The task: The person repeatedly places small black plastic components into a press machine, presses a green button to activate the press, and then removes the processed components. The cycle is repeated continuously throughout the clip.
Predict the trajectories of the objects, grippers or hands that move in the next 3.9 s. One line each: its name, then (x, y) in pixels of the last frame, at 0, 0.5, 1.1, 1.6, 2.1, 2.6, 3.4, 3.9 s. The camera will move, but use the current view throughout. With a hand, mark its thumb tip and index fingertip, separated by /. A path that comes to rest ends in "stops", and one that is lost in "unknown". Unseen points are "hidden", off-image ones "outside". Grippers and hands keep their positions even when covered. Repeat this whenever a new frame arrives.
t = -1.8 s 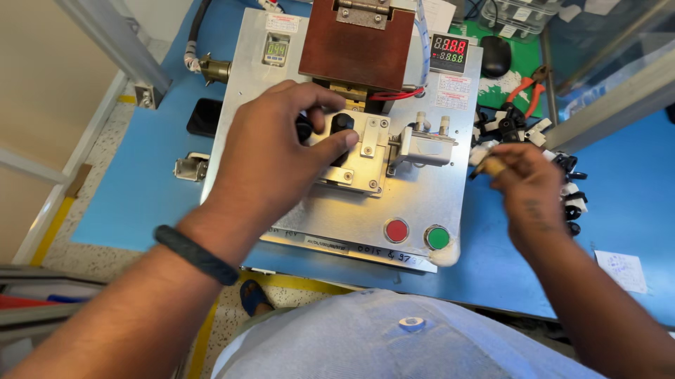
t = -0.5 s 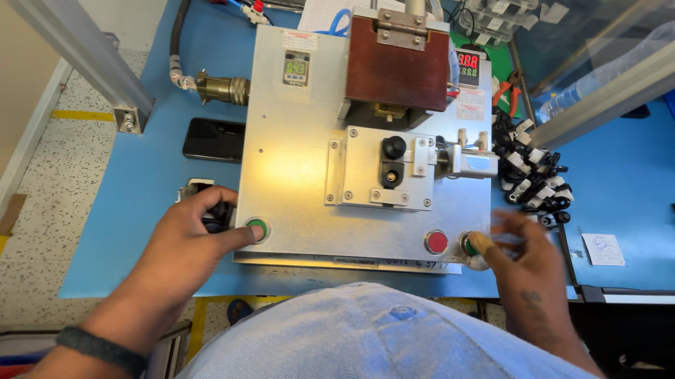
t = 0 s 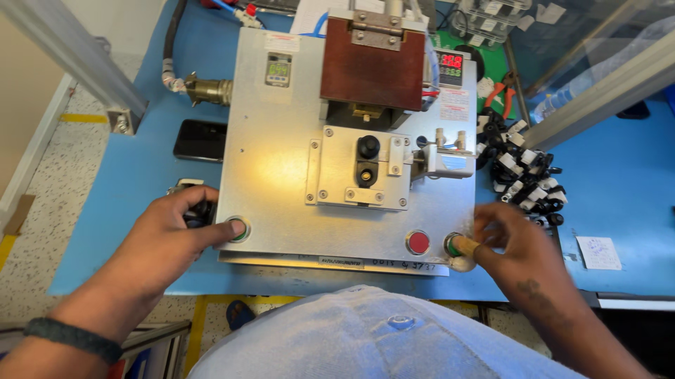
black plastic component: (198, 214) (178, 231) (197, 212) (196, 212) (206, 213) (202, 213) (338, 143) (155, 134)
black plastic component: (367, 162) (365, 155) (367, 156) (363, 161) (363, 161) (363, 161) (358, 154) (191, 135)
black plastic component: hidden hidden hidden hidden hidden hidden (501, 169) (352, 154)
left hand: (248, 224)/(240, 207) (186, 214)/(200, 195) (221, 210)/(223, 216) (234, 226)/(227, 223) (243, 227)/(234, 224) (238, 231)/(217, 230) (371, 160)/(358, 131) (208, 126)/(199, 112)
right hand: (451, 240)/(467, 215) (353, 164)/(352, 141) (365, 143)/(356, 131) (415, 165)/(417, 143) (454, 243)/(454, 236) (452, 247)/(453, 243) (506, 154)/(504, 146) (340, 144)/(353, 131)

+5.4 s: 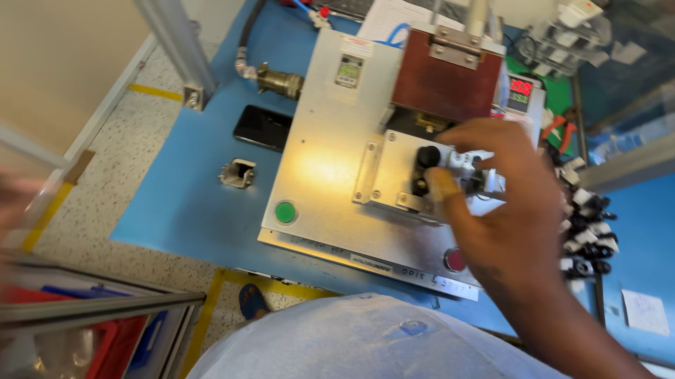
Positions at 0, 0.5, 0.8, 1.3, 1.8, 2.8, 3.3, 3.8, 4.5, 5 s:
black plastic component: (425, 171) (416, 170) (420, 171) (424, 171) (424, 171) (424, 171) (429, 167) (232, 192) (249, 204) (252, 202)
black plastic component: hidden hidden hidden hidden hidden hidden (518, 156) (433, 167) (419, 172) (419, 172)
right hand: (448, 175)/(463, 149) (420, 172)/(420, 165) (436, 163)/(428, 161) (449, 175)/(450, 156) (500, 279)/(501, 273) (496, 172)/(501, 161) (547, 168)/(541, 147) (410, 155)/(421, 145) (493, 274)/(493, 261) (503, 260)/(518, 237)

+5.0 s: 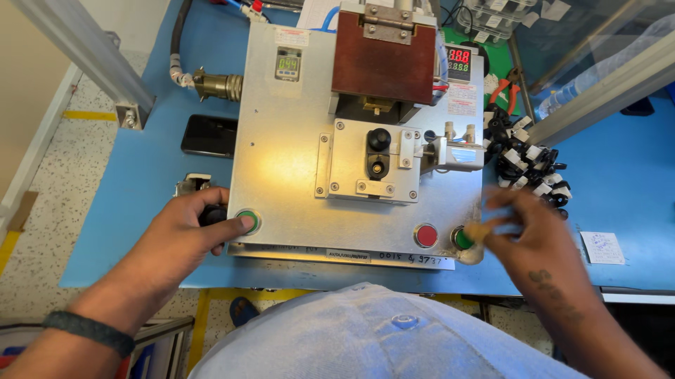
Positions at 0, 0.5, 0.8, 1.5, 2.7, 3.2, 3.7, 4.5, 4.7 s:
black plastic component: (212, 216) (214, 221) (215, 219) (210, 218) (207, 214) (212, 214) (197, 210) (338, 131) (209, 154)
black plastic component: (378, 154) (379, 153) (380, 150) (373, 154) (373, 154) (373, 154) (373, 154) (376, 151) (248, 152)
black plastic component: hidden hidden hidden hidden hidden hidden hidden (469, 151) (378, 156)
left hand: (257, 220)/(253, 217) (257, 238)/(248, 210) (259, 236)/(248, 207) (247, 219)/(248, 218) (250, 221)/(248, 221) (249, 224)/(251, 217) (246, 218)/(235, 208) (381, 135)/(369, 120) (261, 140)/(245, 128)
right hand: (468, 224)/(478, 199) (362, 161)/(363, 141) (369, 147)/(369, 147) (407, 141)/(403, 129) (463, 233)/(462, 229) (462, 231)/(457, 223) (491, 225)/(489, 219) (482, 160)/(485, 140) (371, 147)/(384, 134)

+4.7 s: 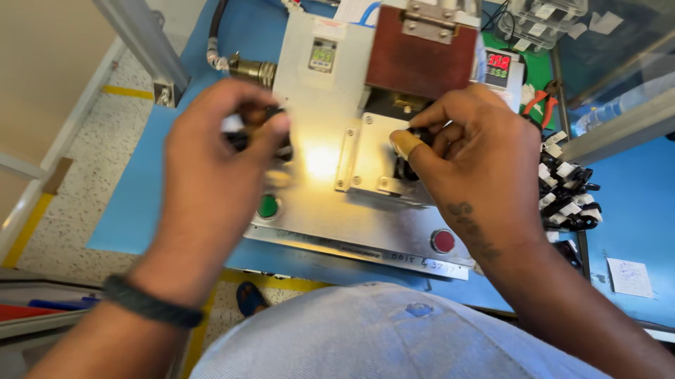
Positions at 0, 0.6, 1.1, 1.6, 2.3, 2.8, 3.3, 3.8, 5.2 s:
black plastic component: (276, 135) (235, 194) (234, 194) (211, 206) (209, 180) (227, 191) (235, 193) (220, 196) (212, 91)
black plastic component: (409, 153) (406, 152) (406, 152) (406, 152) (399, 149) (398, 146) (406, 155) (406, 155) (256, 97)
black plastic component: (568, 253) (568, 253) (568, 253) (568, 253) (568, 253) (568, 253) (568, 253) (568, 253) (402, 152)
left hand: (290, 124)/(276, 110) (273, 212)/(266, 195) (274, 208)/(261, 199) (224, 174)/(234, 169) (242, 180)/(239, 176) (271, 202)/(266, 198) (274, 206)/(269, 195) (263, 211)/(254, 202) (266, 94)/(255, 78)
right hand: (403, 143)/(418, 130) (440, 159)/(452, 137) (486, 249)/(488, 246) (446, 167)/(462, 137) (408, 135)/(402, 129) (422, 140)/(409, 129) (486, 250)/(487, 243) (477, 248)/(481, 240) (398, 146)/(402, 126)

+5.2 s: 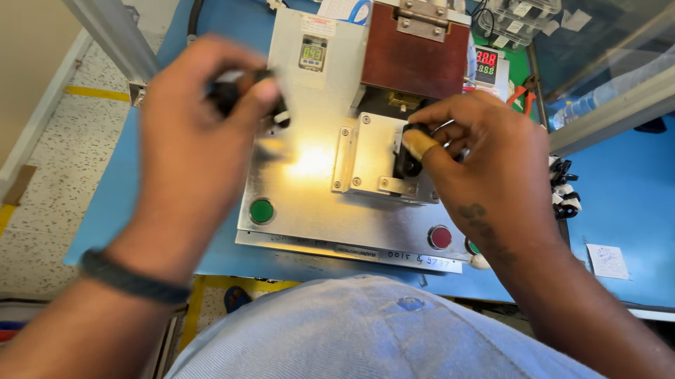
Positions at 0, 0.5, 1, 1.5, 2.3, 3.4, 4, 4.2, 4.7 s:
black plastic component: (269, 100) (223, 198) (231, 195) (222, 211) (212, 196) (227, 196) (220, 199) (213, 199) (278, 143)
black plastic component: hidden hidden hidden hidden hidden hidden hidden (583, 203) (543, 190)
left hand: (281, 97)/(270, 81) (264, 215)/(254, 199) (273, 212)/(261, 196) (245, 201)/(247, 196) (238, 196)/(239, 195) (270, 207)/(257, 202) (262, 214)/(243, 211) (253, 216)/(233, 208) (332, 155)/(309, 143)
right hand: (411, 145)/(414, 126) (414, 154)/(419, 121) (485, 244)/(483, 237) (501, 215)/(510, 189) (411, 145)/(404, 138) (480, 237)/(489, 224) (478, 238)/(476, 235) (477, 240)/(475, 234) (537, 194)/(557, 181)

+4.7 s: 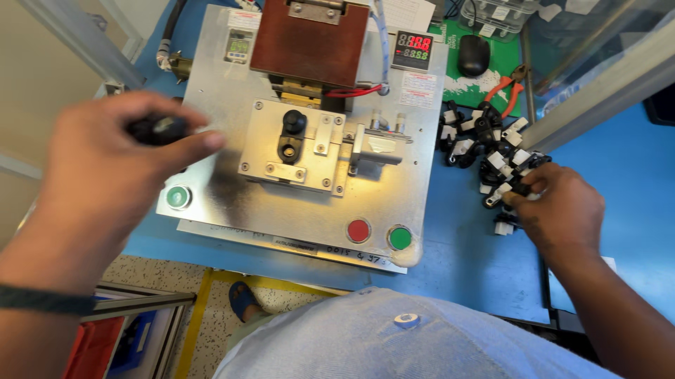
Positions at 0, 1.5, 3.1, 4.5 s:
black plastic component: (160, 130) (146, 174) hidden hidden
black plastic component: (291, 137) (150, 173) hidden hidden
black plastic component: (506, 192) (329, 146) (317, 147) (288, 141)
left hand: (216, 142)/(200, 131) (185, 200)/(183, 178) outside (187, 203)/(190, 192)
right hand: (501, 196)/(525, 182) (395, 220)/(423, 205) (279, 135)/(274, 139) (395, 241)/(399, 242)

